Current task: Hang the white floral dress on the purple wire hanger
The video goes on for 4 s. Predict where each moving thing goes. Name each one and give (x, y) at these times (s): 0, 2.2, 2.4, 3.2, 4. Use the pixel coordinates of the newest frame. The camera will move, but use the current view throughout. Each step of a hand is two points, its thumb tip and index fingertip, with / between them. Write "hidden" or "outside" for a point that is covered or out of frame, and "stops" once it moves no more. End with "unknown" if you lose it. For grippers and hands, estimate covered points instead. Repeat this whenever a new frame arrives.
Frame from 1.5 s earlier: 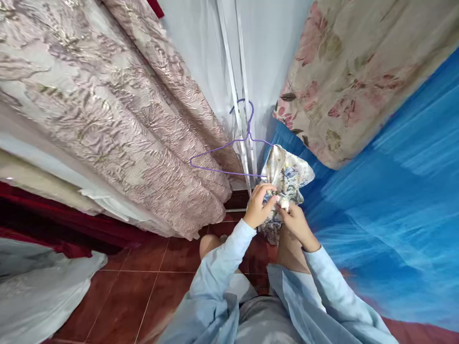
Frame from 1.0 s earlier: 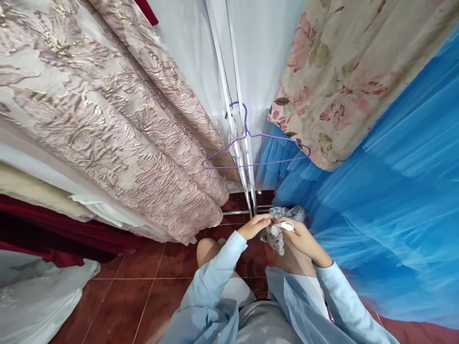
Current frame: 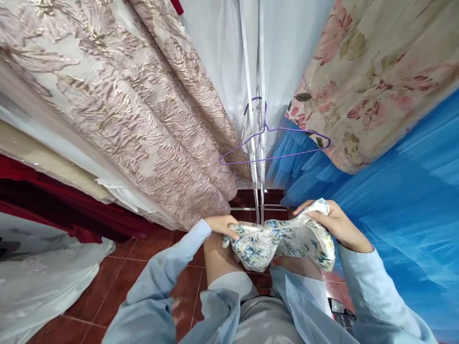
white floral dress: (281, 239) (267, 190) (263, 188) (256, 195) (259, 188)
purple wire hanger: (270, 142) (260, 146) (261, 143) (249, 149) (249, 149)
left hand: (238, 242)/(234, 236) (216, 157)/(215, 159) (207, 156)/(202, 159) (194, 194)/(188, 194) (194, 163)/(205, 162)

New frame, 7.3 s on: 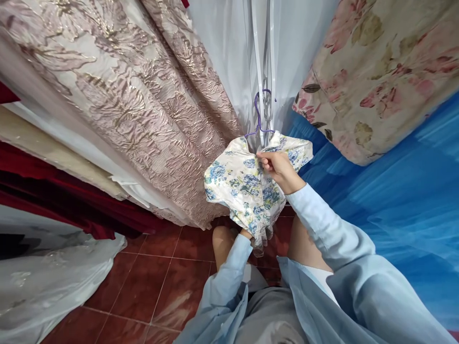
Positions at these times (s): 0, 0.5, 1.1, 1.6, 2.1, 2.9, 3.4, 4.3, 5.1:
white floral dress: (252, 184) (257, 187) (267, 187) (269, 177) (253, 176) (288, 210) (272, 192) (270, 180) hidden
right hand: (256, 155)/(264, 159) (263, 148)/(273, 144) (265, 146)/(277, 156) (263, 157)/(267, 164) (257, 202)/(259, 206) (303, 179)/(299, 180) (290, 146)/(291, 149) (301, 141)/(304, 154) (281, 251)/(269, 258)

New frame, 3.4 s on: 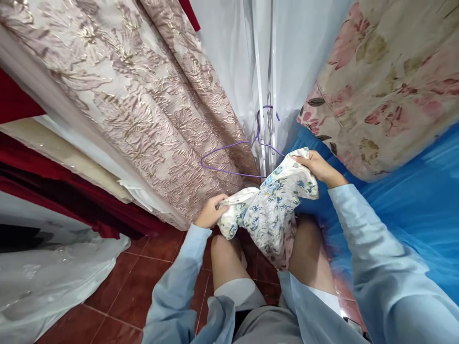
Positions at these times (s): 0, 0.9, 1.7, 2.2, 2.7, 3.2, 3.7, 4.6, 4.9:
white floral dress: (271, 205) (270, 192) hidden hidden (265, 197) (268, 196) (277, 192) (273, 192) (275, 186)
purple wire hanger: (252, 157) (262, 153) hidden hidden (272, 156) stops
left hand: (228, 206)/(230, 204) (229, 153)/(235, 150) unknown
right hand: (291, 159)/(292, 162) (302, 155)/(306, 168) (274, 273)/(261, 278) (290, 294)/(282, 302) (265, 229)/(267, 226) (262, 232)/(266, 245) (270, 209)/(270, 222) (274, 168)/(270, 175) (268, 178)/(263, 182)

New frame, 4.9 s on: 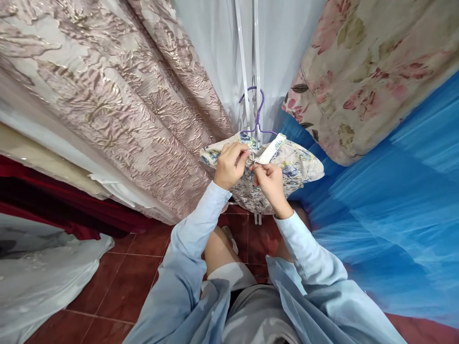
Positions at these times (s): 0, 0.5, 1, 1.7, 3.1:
white floral dress: (261, 172) (253, 174) (273, 174) (287, 175) (247, 197)
purple wire hanger: (257, 136) (257, 136) (257, 136) (260, 145) (263, 137)
left hand: (250, 154)/(248, 155) (186, 143)/(195, 146) (236, 184)/(239, 183) (251, 171)/(252, 164) (199, 155)/(203, 156)
right hand: (254, 164)/(250, 169) (252, 201)/(252, 208) (255, 204)/(262, 187) (276, 219)/(271, 216) (291, 190)/(296, 196)

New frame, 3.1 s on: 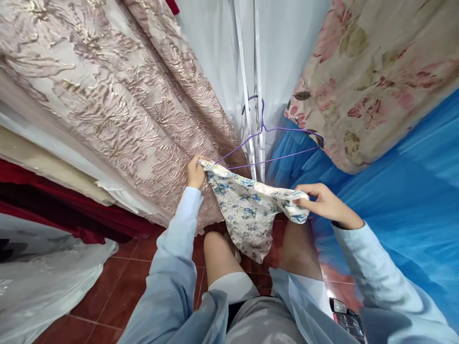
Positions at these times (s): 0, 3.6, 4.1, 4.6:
white floral dress: (250, 205) (247, 191) (247, 193) (250, 194)
left hand: (202, 162)/(206, 163) (244, 221)/(251, 215) (254, 229)/(248, 219) unknown
right hand: (295, 201)/(299, 206) (255, 217)/(256, 220) (259, 175)/(258, 175) (259, 143)/(260, 141)

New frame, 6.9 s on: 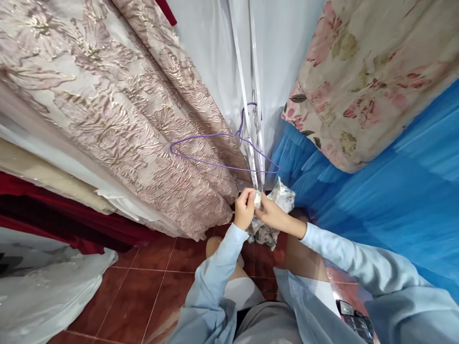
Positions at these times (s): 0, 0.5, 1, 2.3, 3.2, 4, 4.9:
white floral dress: (273, 212) (293, 216) (270, 238) (262, 192) (240, 183) (244, 180) (255, 190)
purple wire hanger: (231, 150) (231, 150) (231, 150) (231, 150) (235, 149) (237, 149) (248, 148)
left hand: (253, 194)/(256, 196) (280, 214)/(275, 211) (282, 219)/(279, 219) (208, 189)/(210, 191) (192, 153)/(194, 143) (186, 156)/(194, 155) (224, 146)/(227, 147)
right hand: (255, 212)/(251, 203) (310, 182)/(317, 193) (280, 228)/(282, 226) (278, 161)/(279, 163) (268, 167)/(272, 175) (273, 160)/(285, 170) (264, 128)/(264, 150)

